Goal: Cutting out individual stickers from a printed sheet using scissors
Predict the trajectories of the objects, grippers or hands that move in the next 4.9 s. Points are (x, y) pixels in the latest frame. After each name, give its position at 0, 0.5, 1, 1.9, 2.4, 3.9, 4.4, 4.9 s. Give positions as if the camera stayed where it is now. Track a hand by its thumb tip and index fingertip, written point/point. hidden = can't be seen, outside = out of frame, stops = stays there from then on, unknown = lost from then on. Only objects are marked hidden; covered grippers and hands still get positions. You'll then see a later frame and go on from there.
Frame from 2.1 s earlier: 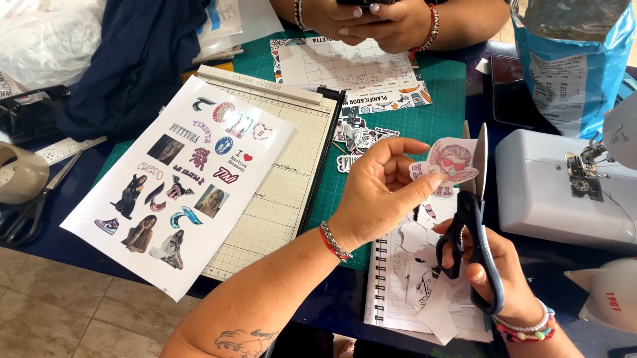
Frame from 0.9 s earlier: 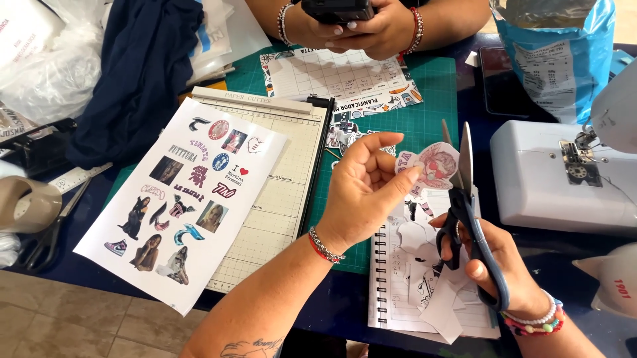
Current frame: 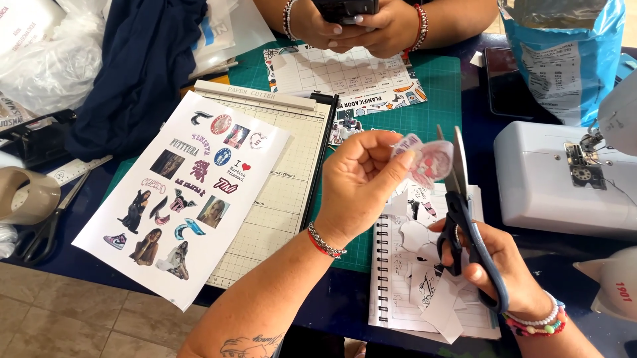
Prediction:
black and blue-handled scissors: (457, 204) (458, 204) (457, 205) (467, 205) (471, 205) (449, 208) (518, 202) (592, 225)
pink cherub sticker: (428, 161) (432, 167) (434, 174) (444, 178) (452, 180) (413, 167) (379, 135) (365, 138)
white paper offcut with curved notch: hidden hidden hidden hidden hidden hidden (368, 193) (388, 200)
left hand: (412, 161)/(400, 143) (413, 161)/(405, 148) (417, 166)/(409, 155) (424, 176)/(427, 147) (431, 184)/(431, 162) (399, 151)/(397, 141) (365, 136)/(367, 118) (375, 207)/(396, 164)
right hand: (472, 270)/(441, 241) (474, 269)/(444, 241) (471, 272)/(430, 224) (480, 270)/(456, 243) (480, 267)/(461, 244) (462, 270)/(433, 237) (547, 285)/(475, 229) (621, 277)/(513, 266)

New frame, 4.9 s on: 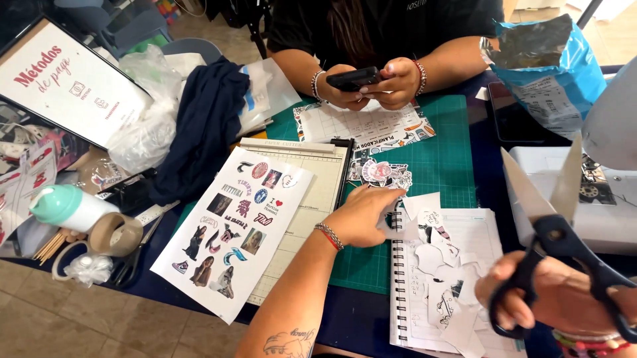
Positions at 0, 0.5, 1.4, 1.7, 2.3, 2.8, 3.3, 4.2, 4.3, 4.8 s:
black and blue-handled scissors: (553, 234) (540, 250) (566, 236) (569, 232) (572, 228) (577, 225) (566, 223) (517, 245) (497, 250) (452, 252)
paper strip with butterfly sticker: (443, 306) (443, 306) (443, 306) (443, 306) (443, 306) (443, 306) (443, 306) (437, 221) (433, 217) (415, 195)
white paper offcut with curved notch: (399, 227) (376, 255) (367, 349) (365, 343) (340, 340) stops
bunch of white paper scraps: (443, 272) (443, 272) (443, 272) (443, 272) (442, 325) (383, 325) hidden hidden hidden hidden
left hand: (387, 234)/(404, 194) (374, 254)/(394, 240) (422, 280)/(410, 254) (380, 313)/(375, 293) (458, 357)/(484, 350) (430, 314)/(433, 305) outside/(413, 344) (421, 234)/(411, 228) (418, 229)/(403, 222) (409, 224)/(407, 200)
right hand: (583, 278)/(495, 275) outside/(520, 286) outside/(510, 275) outside/(512, 272) outside/(510, 264) outside/(512, 260) outside/(503, 254) (502, 298)/(471, 251) (495, 309)/(456, 257) (464, 316)/(430, 259)

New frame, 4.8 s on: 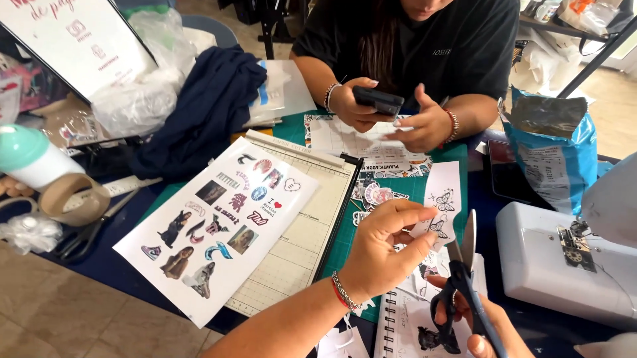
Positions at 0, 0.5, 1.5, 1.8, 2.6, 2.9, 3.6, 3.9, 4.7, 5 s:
black and blue-handled scissors: (461, 273) (457, 265) (454, 266) (449, 269) (450, 268) (445, 270) (454, 270) (456, 271) (460, 271) (459, 265)
left hand: (432, 237)/(435, 214) (436, 239)/(436, 213) (427, 231)/(420, 213) (423, 223)/(413, 209) (421, 224)/(412, 213) (419, 221)/(411, 210) (433, 239)/(421, 225) (435, 243)/(432, 227) (434, 239)/(435, 229) (427, 232)/(432, 222)
right hand: (474, 337)/(431, 278) (462, 326)/(430, 271) (464, 325)/(430, 283) (460, 329)/(429, 289) (458, 325)/(431, 291) (453, 332)/(427, 291) (464, 330)/(425, 283) (465, 331)/(427, 285) (464, 324)/(430, 282) (460, 325)/(429, 285)

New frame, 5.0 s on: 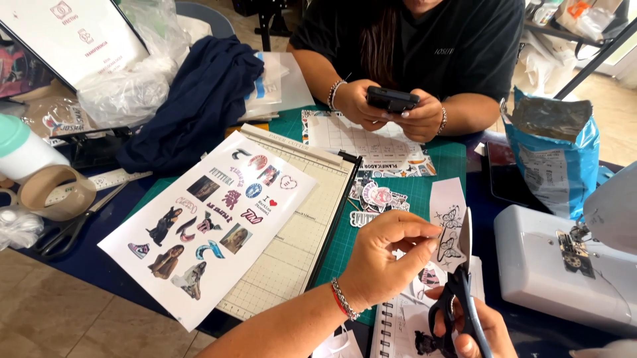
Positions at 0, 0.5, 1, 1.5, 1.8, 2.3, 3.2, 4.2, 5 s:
paper strip with butterfly sticker: (449, 232) (455, 239) (454, 242) (449, 242) (445, 245) (477, 246) (447, 239) (445, 245) (448, 249)
left hand: (433, 243)/(439, 234) (438, 250)/(445, 241) (439, 254)/(448, 233) (438, 251)/(446, 230) (430, 239)/(438, 225) (449, 260)/(456, 248) (437, 244)/(435, 222) (438, 247)/(438, 229) (440, 251)/(444, 235)
right hand: (462, 341)/(428, 295) (465, 339)/(427, 289) (468, 340)/(429, 292) (460, 340)/(427, 294) (462, 341)/(427, 297) (475, 335)/(438, 289) (461, 337)/(431, 295) (466, 338)/(430, 294) (471, 339)/(431, 296)

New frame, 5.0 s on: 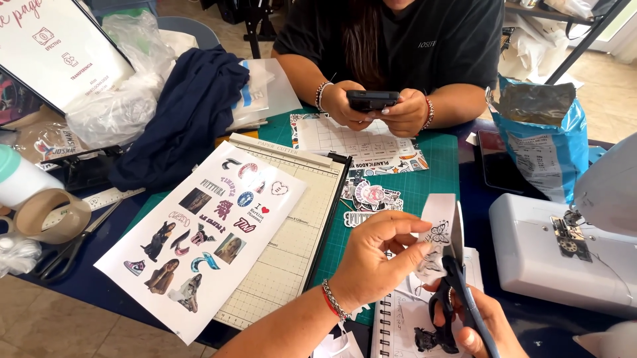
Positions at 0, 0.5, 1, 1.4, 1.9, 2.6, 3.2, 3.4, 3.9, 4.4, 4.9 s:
black and blue-handled scissors: (453, 268) (462, 282) (450, 270) (448, 270) (451, 271) (465, 273) (456, 268) (455, 267) (458, 265) (454, 266) (451, 268)
paper strip with butterfly sticker: (435, 245) (445, 249) (426, 234) (423, 230) (432, 244) (446, 253) (433, 238) (428, 232) (430, 239) (425, 232) (413, 226)
left hand: (428, 247)/(430, 231) (434, 255)/(433, 238) (420, 239)/(421, 222) (413, 231)/(417, 218) (427, 246)/(428, 231) (435, 256)/(437, 242) (429, 248)/(428, 230) (421, 239)/(422, 225) (424, 245)/(429, 223) (417, 236)/(418, 213) (423, 238)/(399, 194)
right hand: (466, 333)/(428, 291) (468, 330)/(441, 301) (462, 332)/(426, 291) (457, 332)/(428, 293) (465, 337)/(423, 290) (469, 332)/(438, 296) (465, 329)/(433, 294) (464, 329)/(430, 291) (467, 327)/(428, 281) (465, 328)/(428, 287) (462, 329)/(428, 292)

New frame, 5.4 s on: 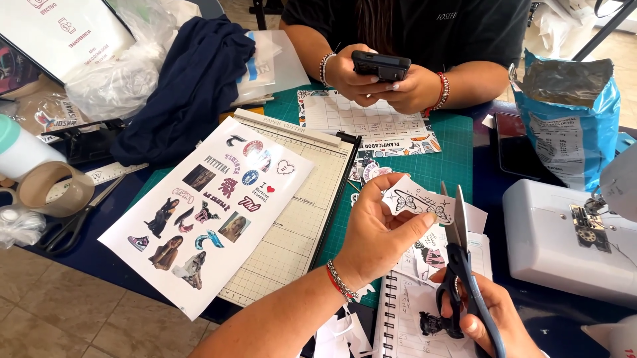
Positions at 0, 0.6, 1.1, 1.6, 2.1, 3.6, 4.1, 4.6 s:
paper strip with butterfly sticker: (419, 202) (418, 193) (423, 197) (428, 202) (420, 209) (423, 217) (433, 227) (444, 228)
left hand: (430, 218)/(407, 182) (420, 209)/(398, 177) (423, 211)/(404, 172) (428, 216)/(410, 177) (427, 217)/(413, 180) (429, 219)/(420, 189) (432, 228)/(427, 211) (435, 231)/(433, 217)

